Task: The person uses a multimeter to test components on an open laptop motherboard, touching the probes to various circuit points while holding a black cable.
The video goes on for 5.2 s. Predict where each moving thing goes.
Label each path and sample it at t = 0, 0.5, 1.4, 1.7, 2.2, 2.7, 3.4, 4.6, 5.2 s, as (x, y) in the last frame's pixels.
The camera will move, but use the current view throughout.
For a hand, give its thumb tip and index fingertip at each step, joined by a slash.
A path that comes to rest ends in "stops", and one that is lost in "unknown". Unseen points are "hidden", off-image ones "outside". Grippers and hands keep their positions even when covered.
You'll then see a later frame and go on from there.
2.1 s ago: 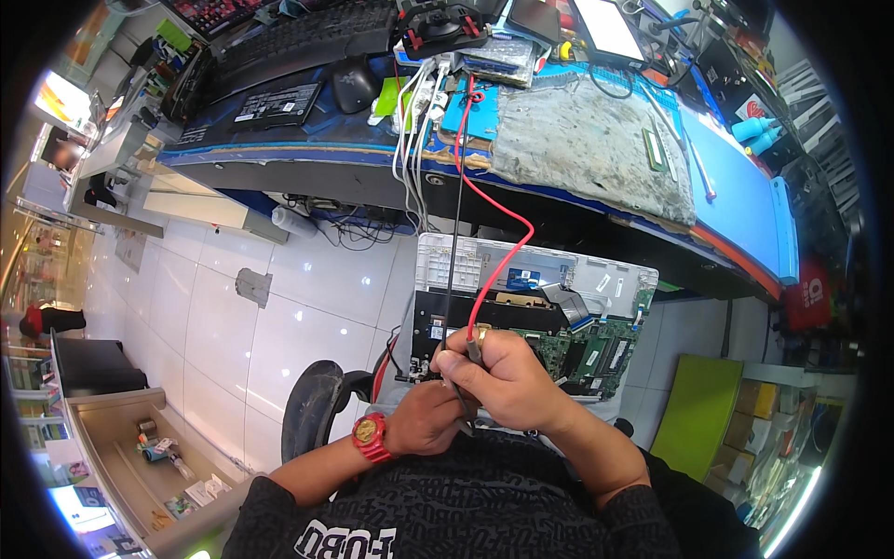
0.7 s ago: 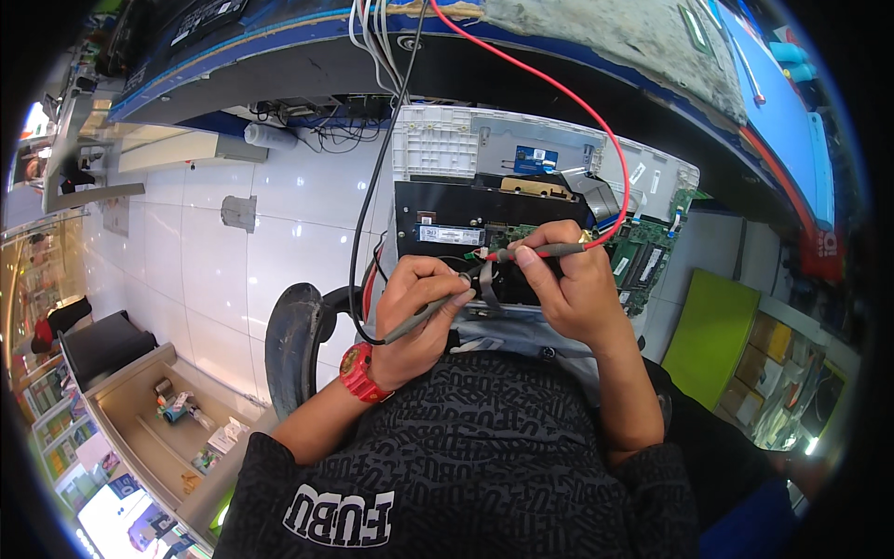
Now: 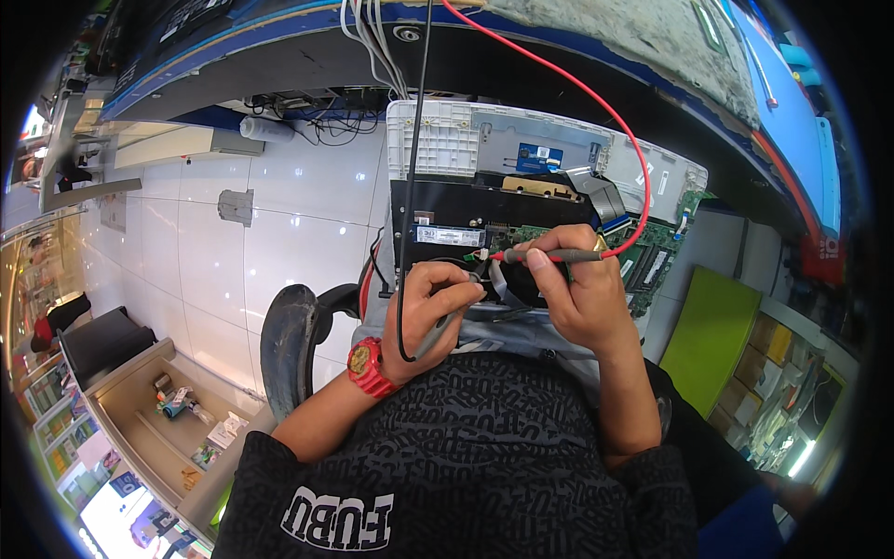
black multimeter probe: (443, 323) (450, 335) (462, 335) (460, 333) (468, 315) (469, 316) (468, 315) (465, 318) (465, 322)

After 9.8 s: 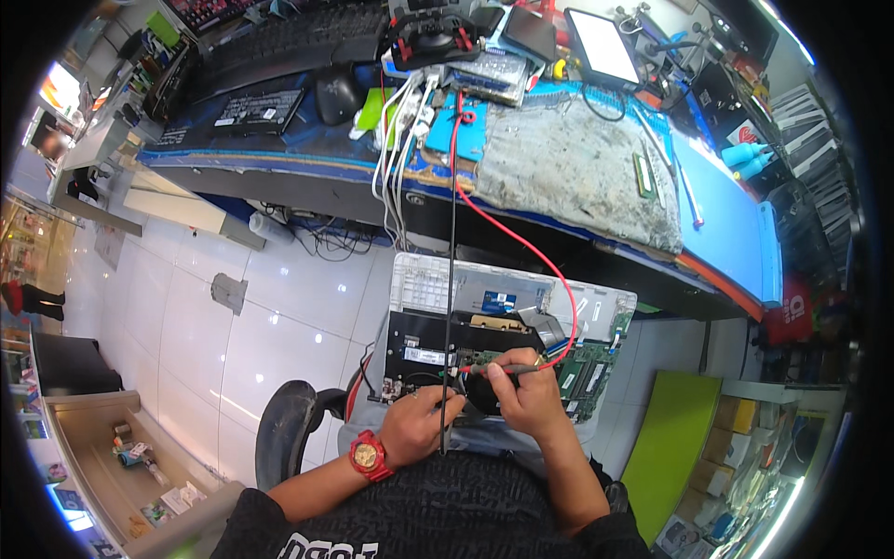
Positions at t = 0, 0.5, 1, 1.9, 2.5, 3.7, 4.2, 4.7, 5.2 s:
red multimeter probe: (503, 369) (502, 368) (502, 369) (509, 369) (520, 363) (530, 361) (523, 365) (513, 368) (510, 369)
black multimeter probe: (448, 426) (446, 426) (447, 427) (454, 431) (473, 425) (492, 421) (476, 429) (471, 428) (468, 422)
left hand: (448, 417)/(463, 399) (447, 416)/(462, 399) (448, 416)/(463, 399) (455, 414)/(469, 398) (465, 415)/(468, 402) (477, 410)/(476, 401) (466, 416)/(472, 399) (462, 411)/(468, 399) (459, 414)/(469, 399)
right hand: (489, 369)/(498, 365) (490, 369)/(498, 365) (488, 370)/(498, 364) (495, 367)/(500, 364) (517, 360)/(518, 357) (532, 352)/(535, 350) (524, 361)/(527, 358) (508, 364)/(513, 360) (504, 366)/(511, 363)

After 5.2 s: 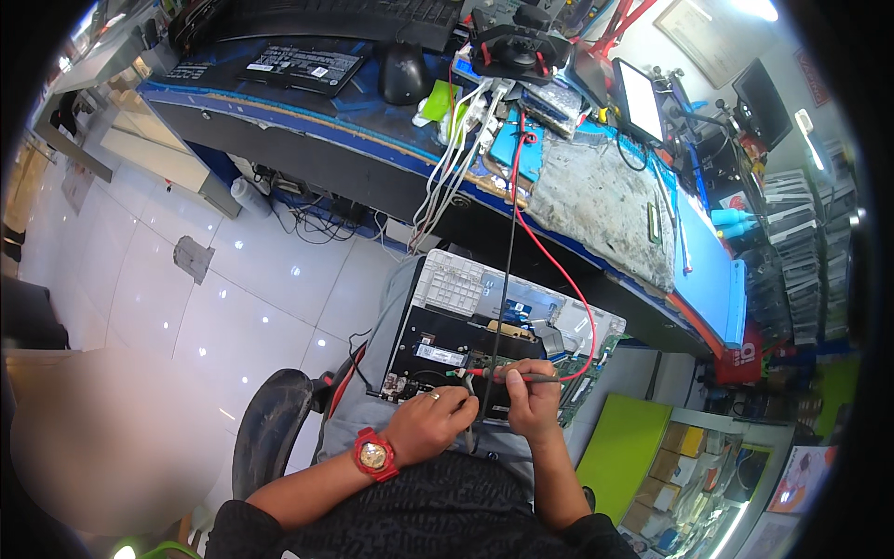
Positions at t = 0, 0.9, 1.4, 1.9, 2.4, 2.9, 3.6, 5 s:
black multimeter probe: (469, 423) (465, 424) (464, 422) (465, 425) (461, 428) (460, 426) (458, 426) (431, 397)
left hand: (459, 415)/(473, 401) (457, 418)/(471, 401) (457, 416)/(473, 399) (456, 414)/(471, 399) (454, 416)/(468, 400) (454, 414)/(471, 401) (454, 413)/(470, 401) (456, 386)/(461, 376)

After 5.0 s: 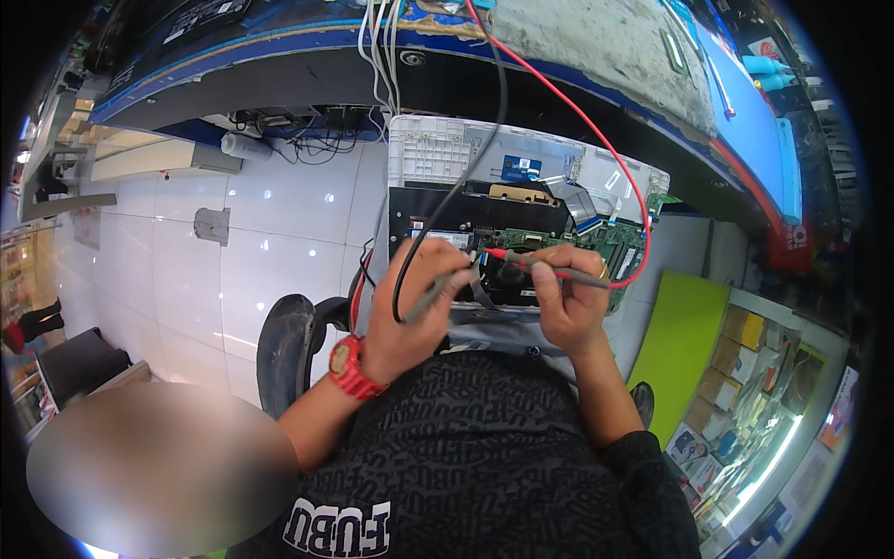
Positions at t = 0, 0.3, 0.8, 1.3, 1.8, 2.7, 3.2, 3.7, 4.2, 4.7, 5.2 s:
red multimeter probe: (548, 268) (523, 297) (516, 301) (514, 300) (511, 300) stops
black multimeter probe: (433, 292) (419, 258) (431, 263) (436, 266) (451, 261) (485, 239) (492, 244) (492, 245) (484, 230) (488, 244) (488, 244)
left hand: (463, 274)/(464, 260) (455, 252)/(452, 243) (462, 262)/(461, 251) (466, 265)/(466, 253) (473, 260)/(469, 253) (486, 252)/(487, 241) (492, 258)/(484, 244) (491, 255)/(487, 240) (490, 249)/(487, 237) (489, 254)/(483, 241) (486, 256)/(483, 243)
right hand: (532, 264)/(549, 257) (495, 292)/(517, 288) (491, 288)/(514, 294) (491, 291)/(512, 293) (490, 291)/(508, 292) (488, 291)/(500, 287) (490, 290)/(508, 292) stops

